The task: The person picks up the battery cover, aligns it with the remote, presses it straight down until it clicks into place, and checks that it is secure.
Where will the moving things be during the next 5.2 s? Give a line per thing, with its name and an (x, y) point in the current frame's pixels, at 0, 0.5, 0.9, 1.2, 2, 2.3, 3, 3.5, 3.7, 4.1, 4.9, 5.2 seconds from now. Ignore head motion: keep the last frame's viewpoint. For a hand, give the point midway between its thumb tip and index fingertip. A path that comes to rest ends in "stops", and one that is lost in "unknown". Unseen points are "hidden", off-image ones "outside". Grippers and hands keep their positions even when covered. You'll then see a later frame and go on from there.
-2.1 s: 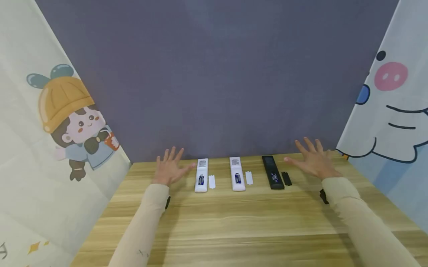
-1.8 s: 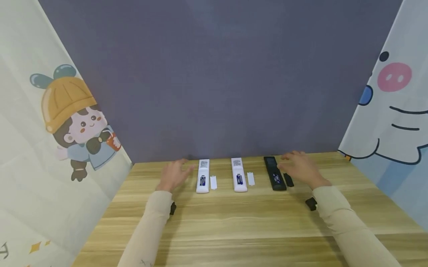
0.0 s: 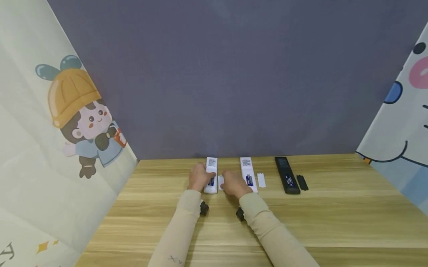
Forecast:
white battery cover: (221, 182) (221, 183) (222, 184) (221, 184) (221, 175) (220, 173) (216, 174) (215, 175) stops
left hand: (213, 175) (213, 173) (211, 173) (210, 173) (210, 168) (211, 167) stops
right hand: (224, 184) (225, 181) (225, 181) (225, 181) (226, 173) (225, 169) (221, 169) (220, 170) stops

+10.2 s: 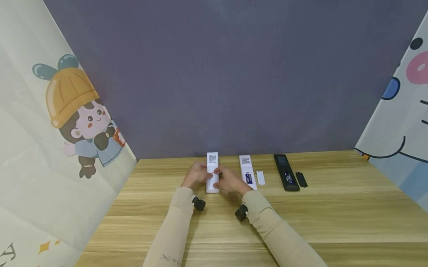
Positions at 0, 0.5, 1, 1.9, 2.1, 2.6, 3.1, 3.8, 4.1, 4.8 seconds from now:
left hand: (212, 173) (212, 174) (211, 174) (210, 175) (210, 175) (214, 166) (230, 165) (247, 176) (248, 174) (251, 174)
right hand: (215, 180) (215, 181) (215, 180) (213, 183) (215, 179) (240, 163) (260, 165) (264, 177) stops

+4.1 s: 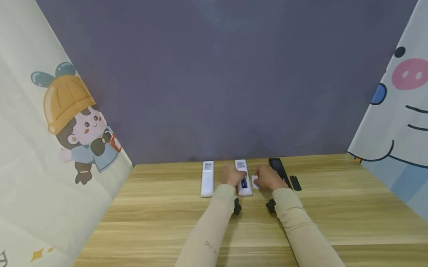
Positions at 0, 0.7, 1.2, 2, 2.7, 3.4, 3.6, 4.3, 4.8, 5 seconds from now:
white battery cover: (255, 182) (255, 182) (254, 182) (253, 186) (253, 185) (255, 185) (255, 186) (255, 173) (253, 172) (252, 172)
right hand: (259, 181) (258, 181) (258, 181) (258, 184) (259, 182) (259, 182) (260, 182) (261, 170) (258, 168) (257, 168)

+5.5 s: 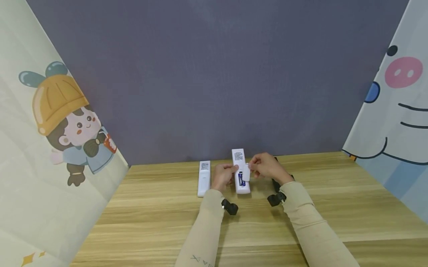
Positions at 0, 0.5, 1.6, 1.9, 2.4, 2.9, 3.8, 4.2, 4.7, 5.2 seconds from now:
white battery cover: (245, 172) (244, 178) (241, 181) (241, 182) (242, 178) stops
right hand: (251, 168) (249, 173) (247, 176) (247, 177) (247, 173) stops

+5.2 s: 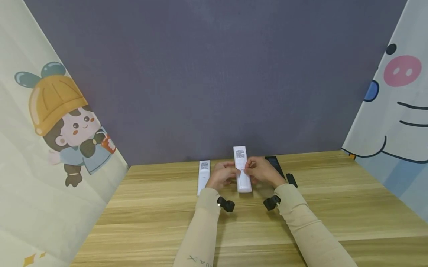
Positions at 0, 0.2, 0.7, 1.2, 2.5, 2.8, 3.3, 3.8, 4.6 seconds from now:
white remote control: (242, 169) (242, 169) (242, 169) (243, 170) (243, 170) (243, 171) (237, 178) (234, 184) (234, 186)
white battery cover: (243, 178) (243, 178) (244, 178) (244, 179) (245, 179) (245, 180) (237, 188) (235, 194) (234, 194)
left hand: (241, 169) (241, 169) (242, 169) (241, 169) (241, 171) (242, 171) (235, 179) (233, 184) (232, 186)
right hand: (248, 172) (248, 172) (248, 172) (249, 172) (250, 172) (250, 171) (244, 179) (241, 184) (240, 189)

